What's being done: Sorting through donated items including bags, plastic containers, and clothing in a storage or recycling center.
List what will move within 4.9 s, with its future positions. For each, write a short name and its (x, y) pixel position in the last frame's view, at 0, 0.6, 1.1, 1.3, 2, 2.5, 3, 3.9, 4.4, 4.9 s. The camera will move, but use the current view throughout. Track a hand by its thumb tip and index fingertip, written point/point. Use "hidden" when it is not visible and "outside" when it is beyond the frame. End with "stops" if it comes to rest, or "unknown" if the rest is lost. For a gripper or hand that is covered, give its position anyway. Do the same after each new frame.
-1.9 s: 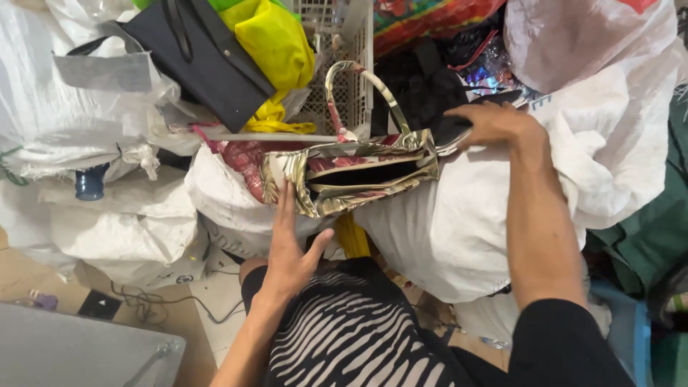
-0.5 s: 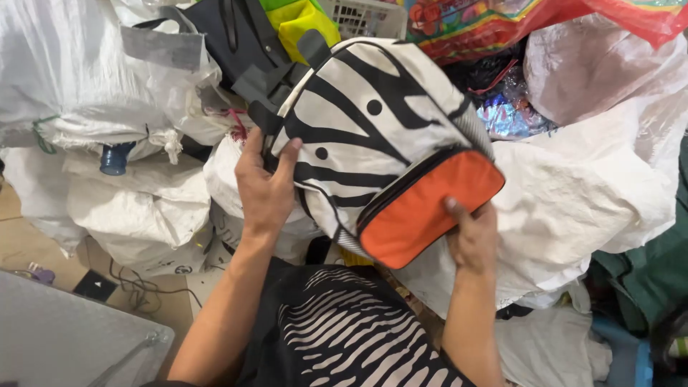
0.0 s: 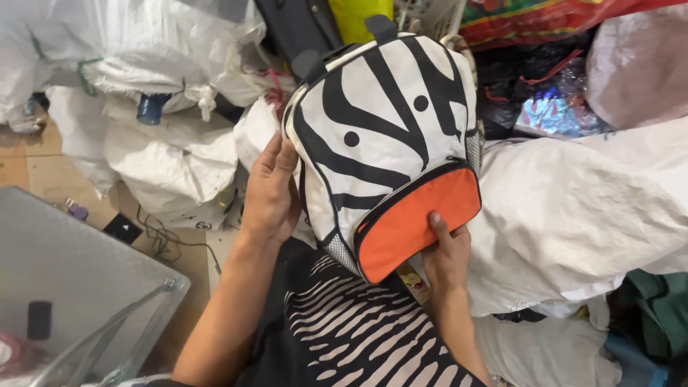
zebra-print backpack with orange pocket: (385, 156) (230, 195) (190, 208) (161, 217) (193, 256) (206, 262) (189, 291) (167, 292) (182, 269) (164, 259)
black fabric bag with straps: hidden hidden hidden hidden hidden hidden hidden (152, 254) (199, 249) (193, 309)
left hand: (286, 144)/(305, 123) (112, 148)/(133, 158) (151, 197)/(164, 196) (159, 201)/(155, 210) (188, 213)/(199, 216) (209, 228)/(223, 224) (202, 274)/(209, 271) (91, 200)/(112, 204) (117, 213)/(135, 210) (71, 227)/(105, 225)
right hand: (437, 216)/(436, 199) (319, 230)/(325, 209) (271, 241)/(288, 221) (190, 282)/(197, 266) (177, 296)/(183, 289) (173, 294)/(185, 287) (247, 249)/(258, 249) (202, 328)/(209, 281) (239, 271)/(238, 264) (262, 299)/(254, 287)

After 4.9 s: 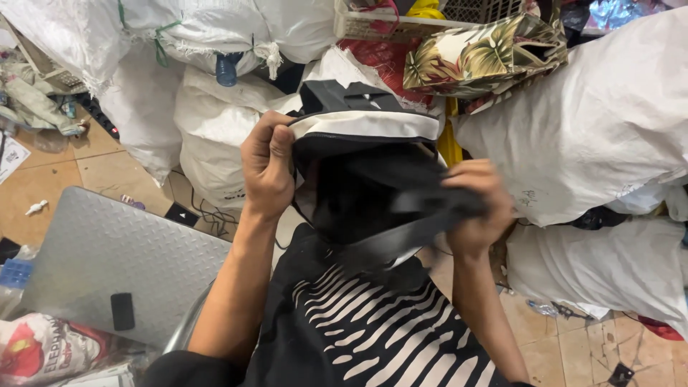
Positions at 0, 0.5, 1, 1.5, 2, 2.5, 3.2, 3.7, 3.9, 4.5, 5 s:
zebra-print backpack with orange pocket: (360, 161) (348, 154) (376, 186) (383, 196) (349, 174) (350, 181) (376, 209) (396, 190) (459, 153) (518, 88) (534, 93)
black fabric bag with straps: (398, 204) (374, 220) (379, 206) (584, 239) (354, 231) (355, 246) (366, 222) (366, 222) hidden hidden hidden
left hand: (285, 129)/(298, 135) (379, 176)/(386, 169) (324, 144)/(332, 153) (296, 139)/(315, 147) (358, 168)/(370, 165) (378, 208)/(384, 210) (370, 182)/(367, 188) (382, 167)/(359, 144) (430, 171)/(433, 121) (458, 43)/(451, 19) (462, 89)/(462, 70)
right hand: (463, 188)/(455, 177) (381, 207)/(381, 184) (408, 217)/(410, 177) (574, 258)/(574, 231) (362, 206)/(359, 186) (353, 214)/(352, 201) (383, 265)/(368, 235) (430, 228)/(428, 215) (479, 176)/(478, 170) (606, 96)/(597, 79) (645, 101)/(633, 106)

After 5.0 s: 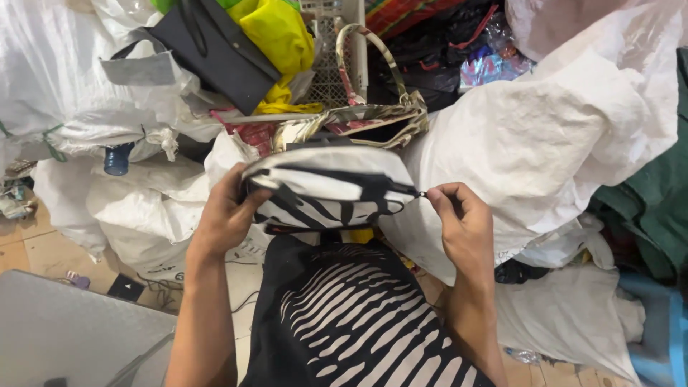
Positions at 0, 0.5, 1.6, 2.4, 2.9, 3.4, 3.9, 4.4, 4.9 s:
zebra-print backpack with orange pocket: (333, 191) (340, 210) (343, 226) (331, 249) (336, 256) (324, 277) (316, 296) (318, 309) (297, 299)
left hand: (269, 192)/(268, 174) (294, 231)/(303, 210) (324, 230)/(320, 210) (313, 254)/(308, 247) (322, 263)/(312, 255) (306, 289)/(304, 283) (306, 308)/(300, 306) (307, 316)/(301, 313) (256, 303)/(258, 302)
right hand: (433, 193)/(430, 195) (393, 200)/(391, 207) (362, 241)/(370, 208) (347, 273)/(344, 259) (343, 278)/(343, 269) (337, 300)/(339, 289) (331, 316)/(337, 308) (336, 325)/(338, 315) (325, 320)/(329, 310)

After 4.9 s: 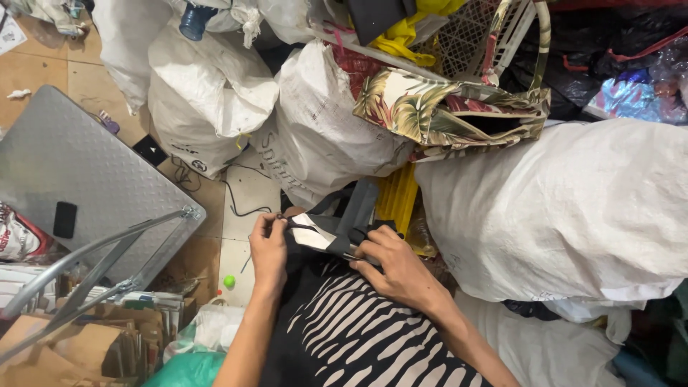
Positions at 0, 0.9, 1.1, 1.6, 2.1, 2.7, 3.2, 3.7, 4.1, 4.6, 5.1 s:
zebra-print backpack with orange pocket: (328, 234) (347, 209) (350, 200) (334, 140) (327, 156) (373, 181) (486, 158) outside (675, 167) (489, 117) (421, 131)
floral leaf-print handbag: (451, 112) (451, 112) (451, 112) (451, 112) (451, 112) (451, 112) (451, 112) (483, 107) (481, 112) (483, 108) (467, 115)
left hand: (283, 220)/(285, 220) (312, 211)/(311, 167) (308, 200)/(301, 181) (248, 105)/(266, 106) (238, 134)/(260, 115) (352, 126)/(361, 129) (452, 126)/(441, 130) (484, 173)/(500, 128) (452, 139)/(451, 128) (422, 80)/(442, 62) (422, 93)/(455, 82)
right hand: (355, 266)/(361, 258) (404, 245)/(403, 199) (374, 233)/(387, 177) (403, 179)/(407, 148) (403, 199)/(417, 170) (413, 196)/(410, 163) (516, 209)/(527, 179) (687, 239)/outside (626, 197)/(681, 190) (530, 148)/(525, 115) (436, 141)/(432, 124)

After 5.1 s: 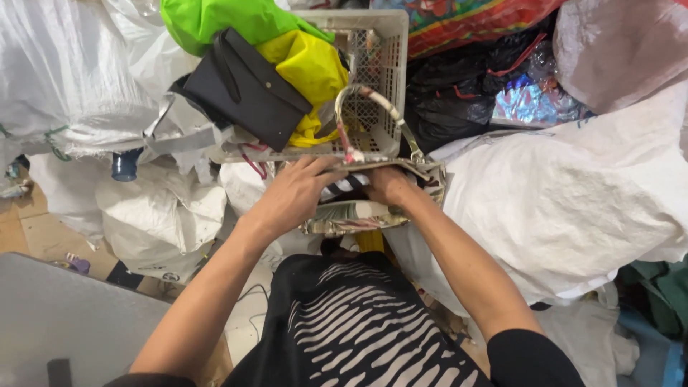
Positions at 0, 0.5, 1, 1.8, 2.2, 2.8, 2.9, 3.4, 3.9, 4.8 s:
zebra-print backpack with orange pocket: (349, 185) (344, 190) (370, 186) (375, 193) stops
flat black clutch purse: (247, 89) (247, 89) (247, 89) (247, 89) (247, 89) (247, 89) (247, 89) (247, 89) (258, 80) (427, 174)
left hand: (315, 190)/(341, 169) (328, 237)/(322, 237) (346, 231)/(338, 213) (342, 250)/(337, 204) (326, 243)/(317, 243) (335, 248)/(321, 227) (337, 248)/(324, 221) (293, 153)/(289, 138) (239, 78)/(208, 52) (359, 224)/(351, 164)
right hand: (367, 189)/(358, 173) (358, 191)/(363, 175) (399, 211)/(418, 189) (394, 233)/(384, 199) (397, 231)/(392, 206) (398, 230)/(388, 221) (400, 228)/(391, 225) (388, 240)/(387, 211) (371, 218)/(395, 176) (449, 184)/(456, 182)

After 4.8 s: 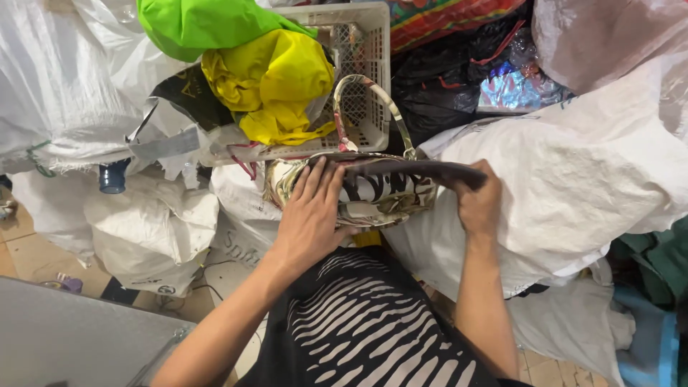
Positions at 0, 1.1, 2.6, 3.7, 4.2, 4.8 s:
left hand: (355, 225)/(343, 166) (329, 201)/(330, 184) (364, 208)/(334, 166) (291, 210)/(285, 174) stops
right hand: (442, 180)/(448, 178) (393, 178)/(391, 173) (433, 169)/(439, 157) (320, 197)/(322, 196) (310, 201)/(300, 193) (303, 198)/(297, 197)

